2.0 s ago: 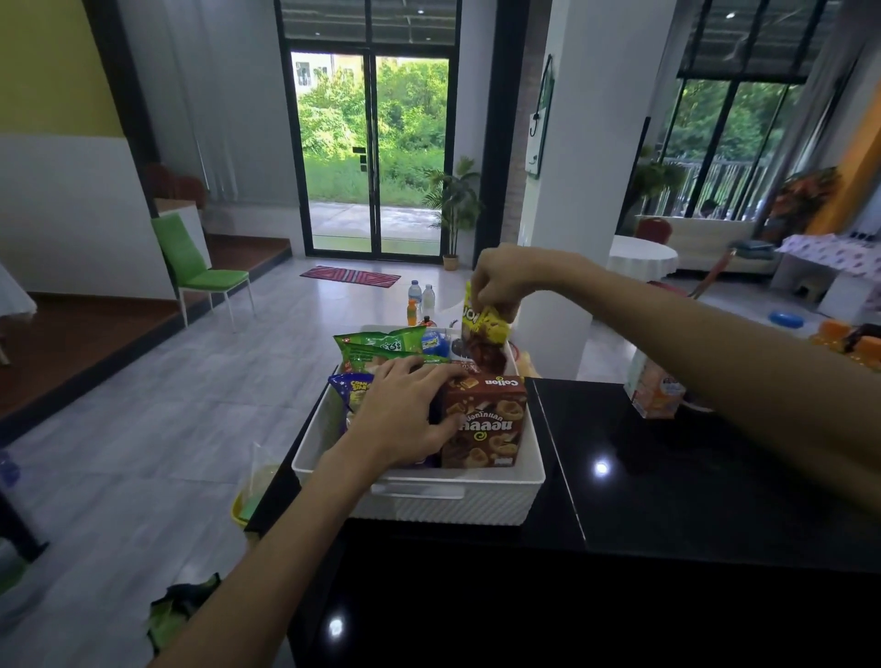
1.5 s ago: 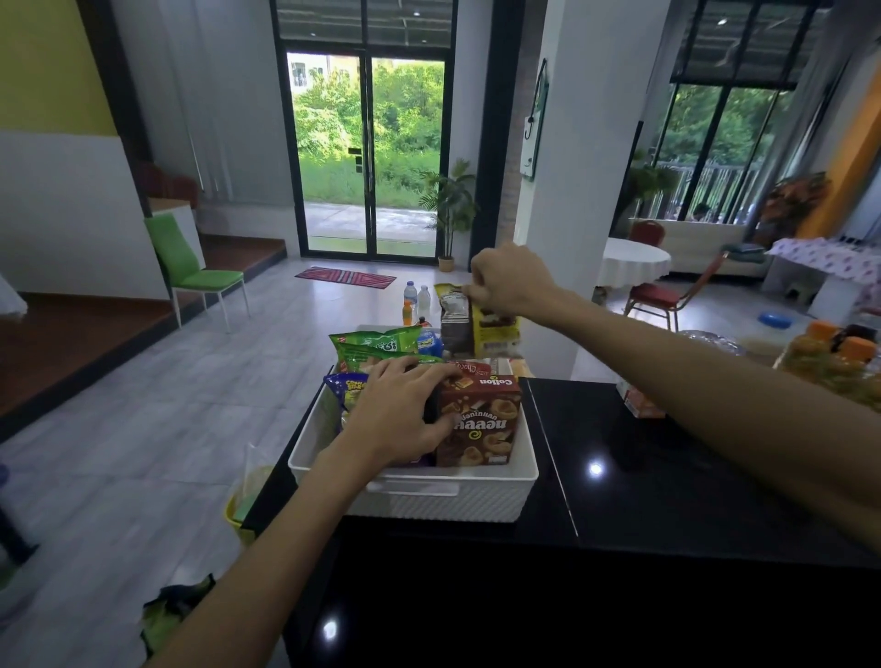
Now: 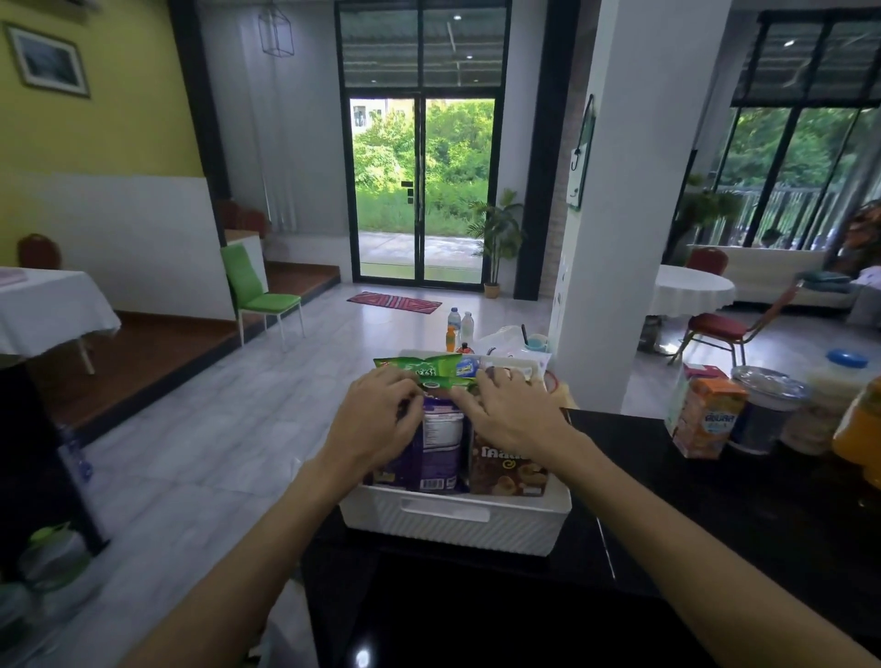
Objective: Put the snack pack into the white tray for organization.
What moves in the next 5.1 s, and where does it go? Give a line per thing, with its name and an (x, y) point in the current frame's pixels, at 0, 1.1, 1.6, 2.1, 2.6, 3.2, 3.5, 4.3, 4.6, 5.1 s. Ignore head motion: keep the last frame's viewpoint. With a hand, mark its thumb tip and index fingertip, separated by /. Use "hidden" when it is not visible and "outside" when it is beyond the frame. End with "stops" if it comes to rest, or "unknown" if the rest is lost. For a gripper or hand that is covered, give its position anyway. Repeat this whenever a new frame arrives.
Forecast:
green snack bag: (431, 381) (416, 351) (407, 342) (411, 348) (399, 348) (411, 374) (424, 377) (413, 365) (424, 376) (428, 384)
left hand: (418, 399)/(418, 403) (415, 333)/(399, 318) (410, 319)/(392, 286) (431, 313)/(416, 279) (385, 303)/(364, 295) (417, 335)/(393, 343) (428, 374)/(419, 352) (417, 348)/(405, 335) (428, 359)/(429, 333) (425, 367)/(425, 351)
right hand: (453, 388)/(477, 377) (452, 395)/(469, 394) (452, 396)/(467, 393) (453, 396)/(469, 402) (453, 395)/(466, 392) (453, 394)/(465, 387) (454, 394)/(466, 392) (455, 398)/(466, 400) (455, 400)/(468, 408) (456, 398)/(481, 416)

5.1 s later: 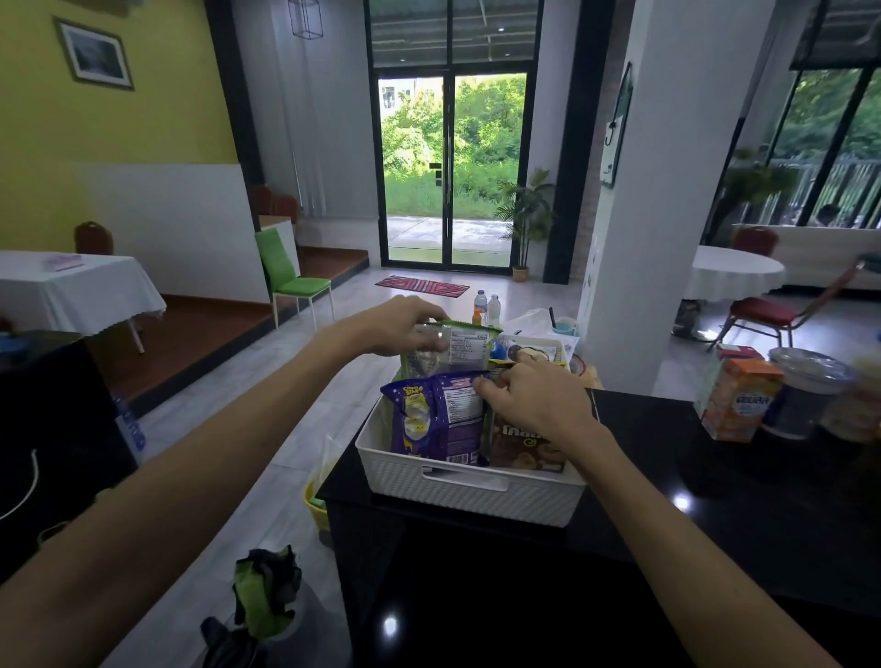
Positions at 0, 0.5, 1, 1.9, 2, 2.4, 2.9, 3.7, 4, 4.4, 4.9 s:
green snack bag: hidden (439, 344) (439, 344) (439, 344) (439, 344) (439, 344) (467, 347) (442, 329) (434, 311) (451, 306) (452, 315)
purple snack bag: (436, 419) (437, 419) (442, 418) (461, 421) (458, 422) (441, 424) stops
left hand: (447, 344)/(448, 328) (458, 429)/(459, 350) (420, 445)/(476, 357) (492, 409)/(471, 356) (486, 398)/(471, 353) (461, 373)/(463, 347) (466, 329)/(464, 352) (451, 320)/(436, 297) (444, 289)/(446, 276) (442, 265)/(437, 274) (418, 296)/(422, 284)
right hand: (478, 374)/(502, 393) (471, 369)/(503, 360) (517, 444)/(496, 355) (505, 438)/(508, 373) (498, 435)/(502, 360) (467, 376)/(483, 345) (480, 374)/(485, 354) (489, 362)/(488, 380) (486, 363)/(485, 375) (487, 366)/(487, 379) (489, 367)/(492, 381)

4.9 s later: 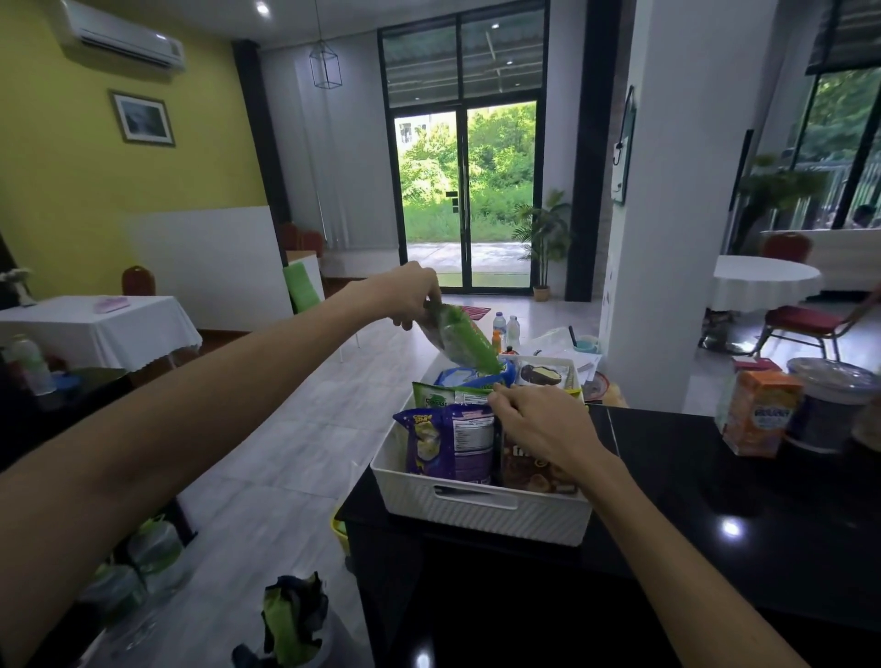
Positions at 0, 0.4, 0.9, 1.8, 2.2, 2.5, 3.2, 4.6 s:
green snack bag: (461, 339) (455, 341) (465, 368) (461, 377) (448, 361) stops
brown Collon biscuit box: (537, 461) (537, 461) (537, 461) (537, 461) (537, 446) (543, 443) (537, 437) (537, 439)
left hand: (427, 322)/(431, 311) (454, 330)/(439, 315) (461, 354)/(477, 342) (478, 353)/(469, 348) (455, 470)/(467, 391) (443, 440)/(470, 387) (444, 457)/(454, 384) (440, 447)/(460, 388)
right hand: (496, 388)/(500, 401) (497, 387)/(500, 400) (496, 386)/(498, 393) (492, 387)/(497, 398) (534, 449)/(537, 387) (560, 439)/(549, 388) (546, 419)/(544, 383) (557, 413)/(549, 389)

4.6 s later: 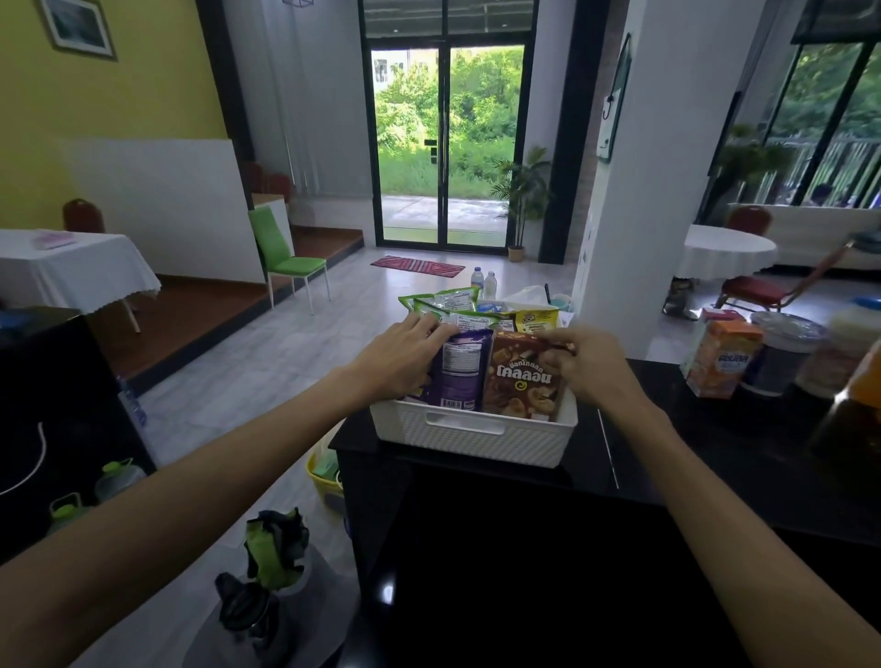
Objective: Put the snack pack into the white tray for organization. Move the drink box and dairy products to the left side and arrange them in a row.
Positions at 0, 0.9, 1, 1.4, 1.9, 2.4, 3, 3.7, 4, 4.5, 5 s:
orange drink carton: (723, 359) (723, 359) (723, 359) (723, 359) (723, 359) (723, 359) (730, 356) (680, 355) (663, 369) (669, 362) (709, 376)
red and white drink carton: (708, 329) (708, 329) (708, 329) (708, 329) (708, 329) (708, 329) (708, 329) (712, 348) (717, 356) (718, 359) (733, 340)
left hand: (432, 382)/(453, 327) (437, 377)/(455, 317) (437, 379)/(454, 317) (443, 378)/(453, 314) (496, 352)/(497, 302) (714, 360)/(701, 304) (774, 356)/(714, 304) (728, 383)/(678, 346) (693, 396)/(661, 358) (710, 392)/(661, 368) (725, 406)/(695, 376)
right hand: (546, 351)/(539, 330) (542, 366)/(537, 329) (542, 372)/(541, 326) (539, 374)/(549, 326) (572, 367)/(589, 330) (785, 347)/(782, 314) (788, 319)/(761, 298) (749, 324)/(701, 315) (724, 329)/(712, 313) (737, 346)/(706, 318) (735, 334)/(725, 310)

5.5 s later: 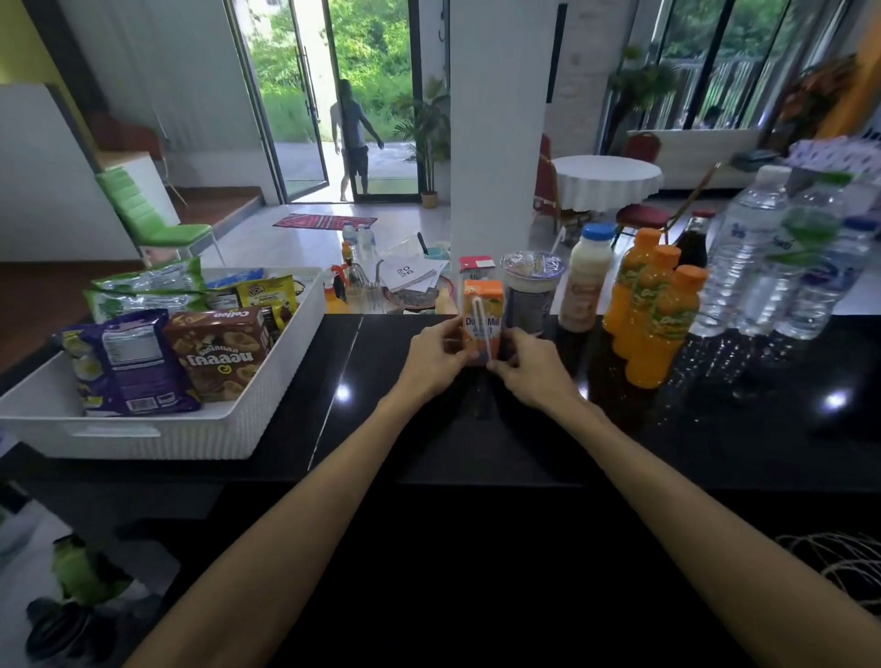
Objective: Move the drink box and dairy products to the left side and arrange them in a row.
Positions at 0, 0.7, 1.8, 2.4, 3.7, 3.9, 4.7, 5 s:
blue and white yogurt cup: (529, 293) (529, 293) (529, 293) (529, 293) (552, 295) (547, 293) stops
left hand: (479, 357)/(473, 323) (466, 346)/(461, 330) (459, 350)/(455, 330) (438, 369)/(436, 347) (590, 271)/(524, 266) (566, 278)/(521, 268) (532, 282)/(537, 250) (527, 280)/(536, 250)
right hand: (490, 368)/(494, 341) (481, 347)/(498, 349) (481, 351)/(496, 353) (493, 374)/(501, 380) (582, 238)/(574, 226) (581, 237)/(572, 225) (577, 241)/(579, 232) (593, 247)/(564, 229)

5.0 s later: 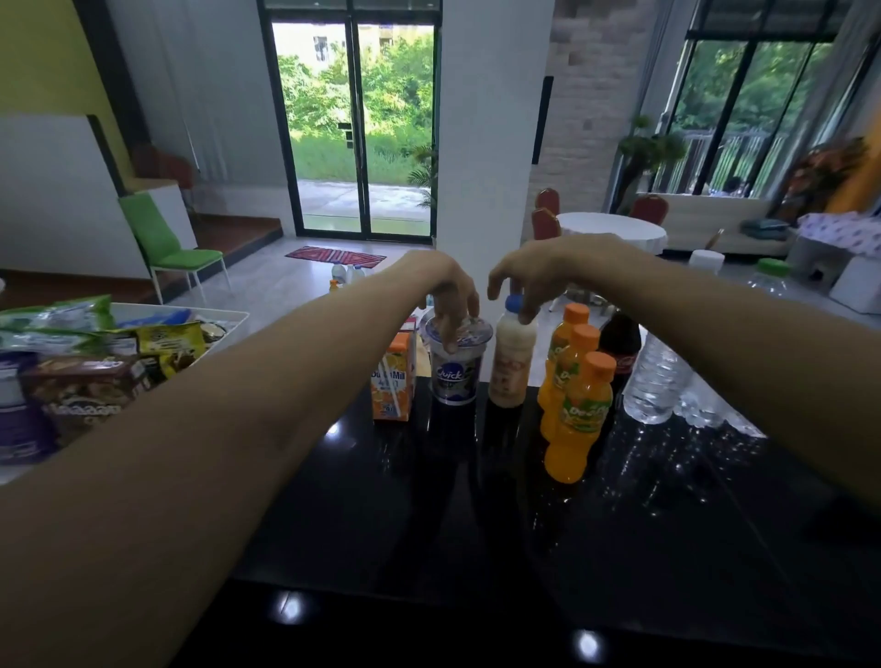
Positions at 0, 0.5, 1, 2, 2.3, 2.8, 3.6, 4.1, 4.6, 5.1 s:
left hand: (447, 348)/(469, 314) (448, 350)/(469, 315) (449, 350)/(470, 314) (500, 299)/(501, 259) (543, 297)/(541, 280) (533, 297)/(534, 286) (536, 290)/(534, 279) (536, 291)/(536, 280) (534, 294)/(536, 283) (540, 290)/(543, 287)
right hand: (518, 319)/(494, 296) (513, 316)/(521, 299) (503, 311)/(529, 305) (534, 282)/(536, 260) (588, 311)/(562, 298) (559, 309)/(577, 309) (556, 311)/(574, 308) (559, 311)/(580, 313) (570, 296)/(573, 290) (601, 338)/(566, 329)

